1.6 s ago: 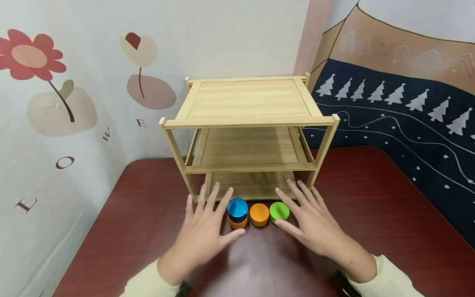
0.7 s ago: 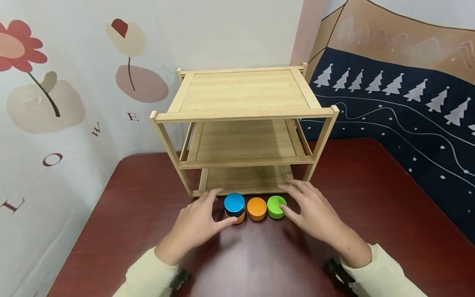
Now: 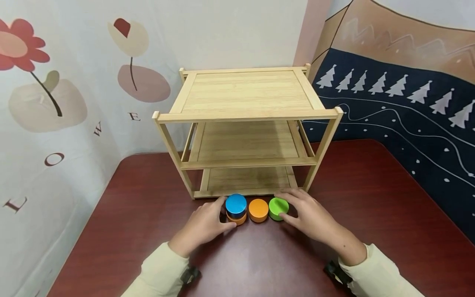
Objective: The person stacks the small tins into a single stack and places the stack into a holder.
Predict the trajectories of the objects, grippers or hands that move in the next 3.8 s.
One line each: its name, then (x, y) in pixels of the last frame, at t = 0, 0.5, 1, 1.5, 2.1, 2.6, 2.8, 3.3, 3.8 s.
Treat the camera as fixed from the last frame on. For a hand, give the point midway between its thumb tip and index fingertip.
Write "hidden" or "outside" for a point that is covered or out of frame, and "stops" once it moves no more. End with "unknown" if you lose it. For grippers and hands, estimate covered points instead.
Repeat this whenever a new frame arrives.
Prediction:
green tin: (278, 209) (278, 210) (278, 209) (278, 210) (279, 210) (280, 207) (280, 207) (277, 207) (270, 203)
right hand: (270, 206) (266, 208) (267, 211) (268, 212) (269, 212) (270, 209) (270, 209) (268, 210) (260, 208)

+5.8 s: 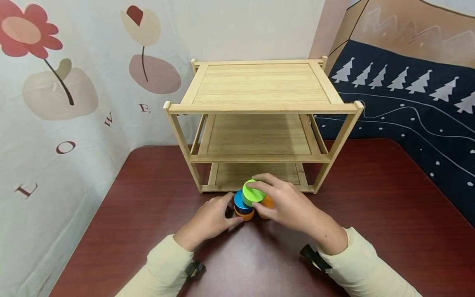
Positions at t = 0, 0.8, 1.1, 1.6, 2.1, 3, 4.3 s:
right hand: (242, 196) (240, 198) (239, 199) (237, 200) (237, 198) (256, 197) (255, 209)

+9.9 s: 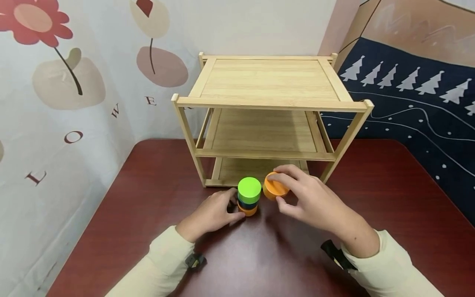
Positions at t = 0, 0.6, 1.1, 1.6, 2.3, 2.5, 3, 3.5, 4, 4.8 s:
orange tin: (276, 186) (266, 181) (260, 180) (254, 181) stops
right hand: (267, 190) (256, 185) (249, 184) (243, 185) (240, 185) (240, 185) (251, 181) (264, 176) (266, 175) (262, 181)

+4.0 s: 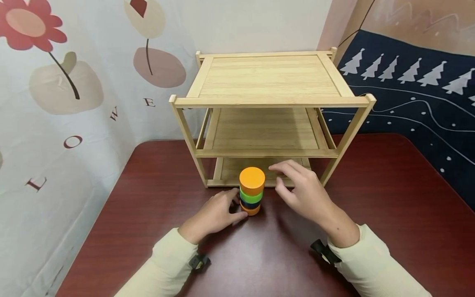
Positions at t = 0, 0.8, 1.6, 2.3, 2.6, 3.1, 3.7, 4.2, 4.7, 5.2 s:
right hand: (268, 174) (264, 180) (259, 189) (255, 195) (254, 197) (250, 201) (249, 203) (248, 205) (245, 206) (242, 206)

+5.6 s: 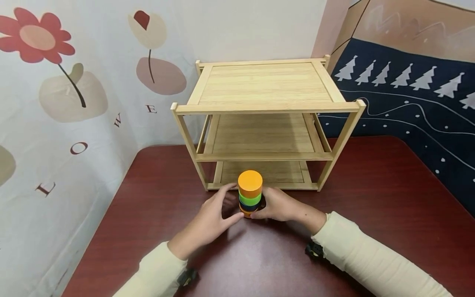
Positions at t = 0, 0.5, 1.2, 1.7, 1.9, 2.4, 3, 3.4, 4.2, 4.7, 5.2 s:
green tin: (250, 200) (250, 200) (251, 201) (251, 202) (252, 202) (253, 201) (254, 196) (253, 192) (253, 184) (255, 173) (258, 163)
orange tin: (250, 184) (250, 184) (251, 185) (252, 186) (251, 187) (252, 185) (251, 177) (250, 174) (251, 161) (254, 151) (253, 139)
blue tin: (249, 207) (249, 207) (253, 208) (254, 209) (254, 210) (256, 210) (257, 205) (257, 202) (256, 195) (259, 187) (261, 178)
orange tin: (248, 214) (248, 215) (250, 216) (250, 217) (250, 218) (253, 219) (257, 212) (256, 210) (256, 203) (259, 197) (262, 190)
left hand: (234, 200) (233, 190) (242, 195) (243, 197) (243, 198) (244, 196) (244, 190) (243, 185) (242, 174) (245, 163) (246, 147)
right hand: (242, 207) (240, 209) (241, 210) (241, 209) (242, 211) (246, 213) (248, 207) (246, 205) (246, 199) (248, 192) (250, 182)

